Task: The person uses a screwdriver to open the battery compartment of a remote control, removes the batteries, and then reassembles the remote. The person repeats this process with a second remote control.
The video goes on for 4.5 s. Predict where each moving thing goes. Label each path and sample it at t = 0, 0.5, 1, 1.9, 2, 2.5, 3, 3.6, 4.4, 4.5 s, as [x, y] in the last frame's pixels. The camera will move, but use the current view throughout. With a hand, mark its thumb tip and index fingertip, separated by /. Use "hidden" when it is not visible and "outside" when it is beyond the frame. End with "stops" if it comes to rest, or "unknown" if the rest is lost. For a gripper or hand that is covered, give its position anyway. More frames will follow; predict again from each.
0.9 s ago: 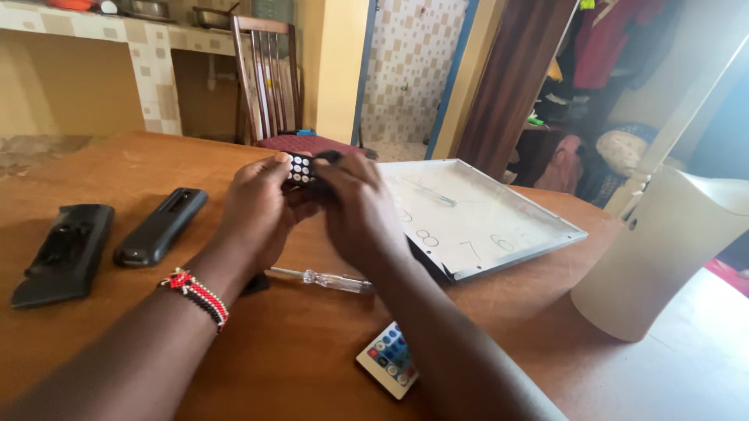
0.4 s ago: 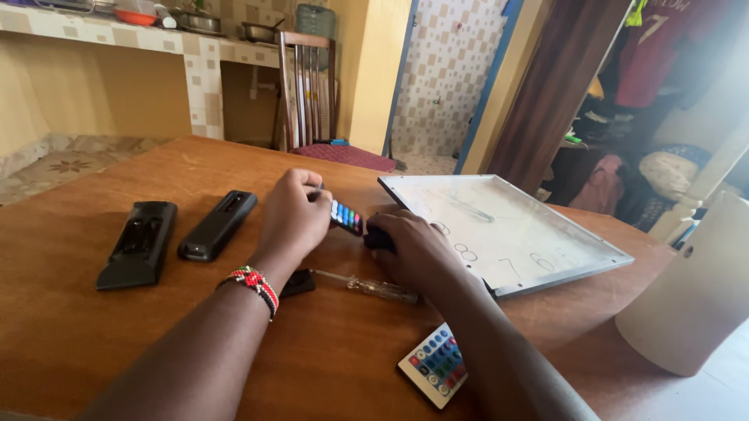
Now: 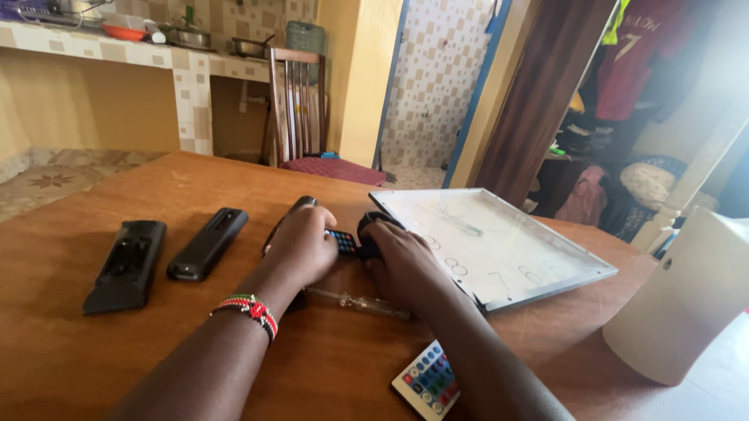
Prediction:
crumpled black cloth: [370, 230] [369, 248] [367, 253] hidden hidden hidden [401, 274] stops
long black TV remote: [293, 218] [295, 223] [299, 217] [317, 219] [320, 226] [353, 195] [372, 221] [678, 187] outside outside
left hand: [327, 236]/[329, 225] [300, 249]/[286, 232] [307, 226]/[292, 227] [295, 203]/[308, 214] [302, 205]/[314, 215] [317, 201]/[335, 208] [341, 208]/[354, 228] [631, 183]/[649, 196] [745, 320]/[743, 336] [745, 321]/[720, 336]
right hand: [373, 266]/[364, 236] [370, 276]/[359, 247] [369, 277]/[357, 249] [327, 261]/[341, 209] [323, 259]/[336, 201] [319, 257]/[328, 205] [378, 212]/[413, 171] [661, 213]/[709, 174] outside outside

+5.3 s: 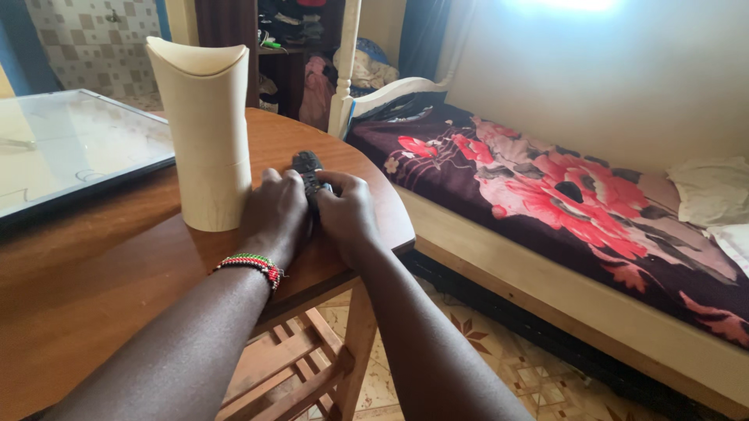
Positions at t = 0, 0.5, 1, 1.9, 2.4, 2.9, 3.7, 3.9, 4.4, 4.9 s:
long black TV remote: [310, 179] [306, 164] [302, 180] stops
tall cream plastic dispenser: [207, 136] [207, 136] [201, 117] [171, 113] [191, 116] [190, 123] [170, 123] [181, 125] [111, 129] [111, 129]
red batteries: hidden hidden hidden hidden hidden hidden [155, 212] [159, 214] [122, 210] outside
left hand: [296, 193]/[291, 187] [281, 208]/[279, 203] [142, 209]/[130, 199] [161, 175]/[141, 173] [193, 203]/[161, 188] [197, 192]/[180, 175] [177, 221]/[135, 169] [183, 226]/[161, 196] [140, 223]/[114, 188] outside
right hand: [318, 190]/[317, 173] [300, 186]/[303, 161] [179, 179]/[256, 136] [137, 168]/[199, 140] [156, 157]/[221, 140] [157, 155]/[229, 144] [177, 177]/[237, 146] [183, 179]/[246, 148] [161, 174]/[189, 171] outside

